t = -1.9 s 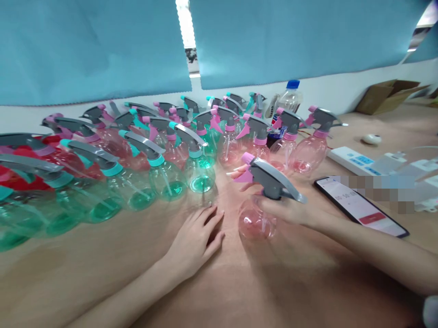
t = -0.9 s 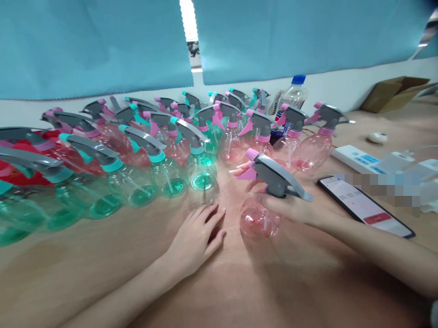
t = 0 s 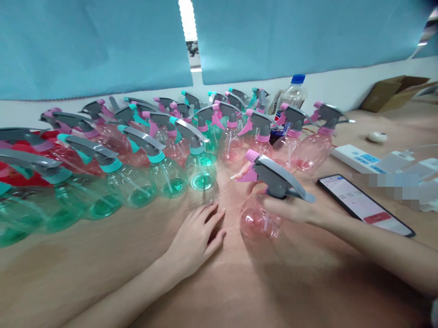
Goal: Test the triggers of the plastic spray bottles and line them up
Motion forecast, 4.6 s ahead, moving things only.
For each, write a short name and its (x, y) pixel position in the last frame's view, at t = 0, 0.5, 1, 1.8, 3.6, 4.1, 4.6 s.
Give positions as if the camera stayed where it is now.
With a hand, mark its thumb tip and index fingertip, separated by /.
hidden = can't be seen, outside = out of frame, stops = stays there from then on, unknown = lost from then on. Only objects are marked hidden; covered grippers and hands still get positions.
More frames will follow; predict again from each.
right hand: (263, 197)/(241, 180) (265, 195)/(263, 191) (262, 196)/(240, 172) (262, 195)/(233, 169) (266, 197)/(263, 194) (263, 198)/(253, 202) (260, 197)/(239, 188)

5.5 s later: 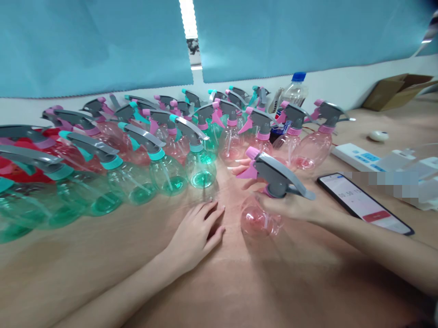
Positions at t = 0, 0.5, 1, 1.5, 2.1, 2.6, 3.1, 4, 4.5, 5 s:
right hand: (254, 192)/(233, 169) (257, 194)/(232, 173) (263, 198)/(250, 185) (262, 196)/(238, 175) (256, 194)/(234, 161) (255, 194)/(233, 167) (256, 194)/(235, 169) (263, 197)/(247, 183) (264, 195)/(257, 188) (257, 193)/(235, 160)

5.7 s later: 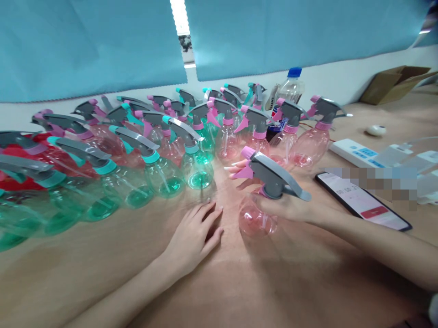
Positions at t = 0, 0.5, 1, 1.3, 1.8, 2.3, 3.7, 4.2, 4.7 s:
pink spray bottle with grey trigger head: (266, 198) (264, 199) (263, 200) (254, 184) (230, 157) (226, 150) stops
pink spray bottle with grey trigger head: (258, 140) (258, 140) (258, 140) (258, 140) (258, 140) (258, 140) (269, 153) (273, 205) (256, 243)
left hand: (221, 228)/(223, 212) (221, 230)/(223, 212) (217, 232)/(221, 215) (216, 235)/(219, 218) (214, 235)/(220, 218) (214, 234)/(220, 217) (242, 210)/(244, 198) (279, 241)/(261, 190) (261, 281)/(246, 216)
right hand: (251, 195)/(230, 161) (238, 201)/(232, 169) (254, 215)/(263, 195) (244, 198)/(262, 191) (223, 165)/(233, 146) (219, 160)/(229, 140) (258, 159)/(266, 152) unknown

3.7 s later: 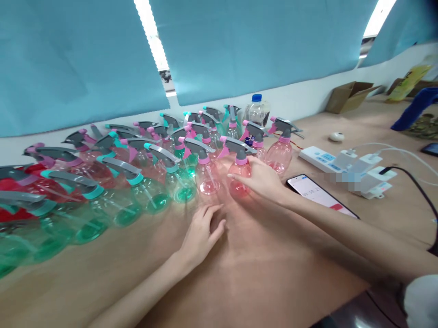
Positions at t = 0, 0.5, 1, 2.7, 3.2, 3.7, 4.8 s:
pink spray bottle with grey trigger head: (240, 169) (244, 214) (224, 247) (210, 217) (210, 215) (211, 215) hidden
left hand: (222, 221)/(224, 209) (252, 245)/(234, 202) (235, 283)/(221, 226) (197, 253)/(197, 230) stops

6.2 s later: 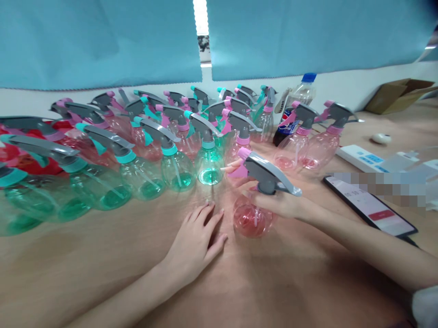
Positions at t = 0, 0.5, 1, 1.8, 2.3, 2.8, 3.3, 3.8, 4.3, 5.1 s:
right hand: (250, 194)/(230, 174) (249, 195)/(234, 182) (249, 194)/(243, 193) (251, 193)/(244, 192) unknown

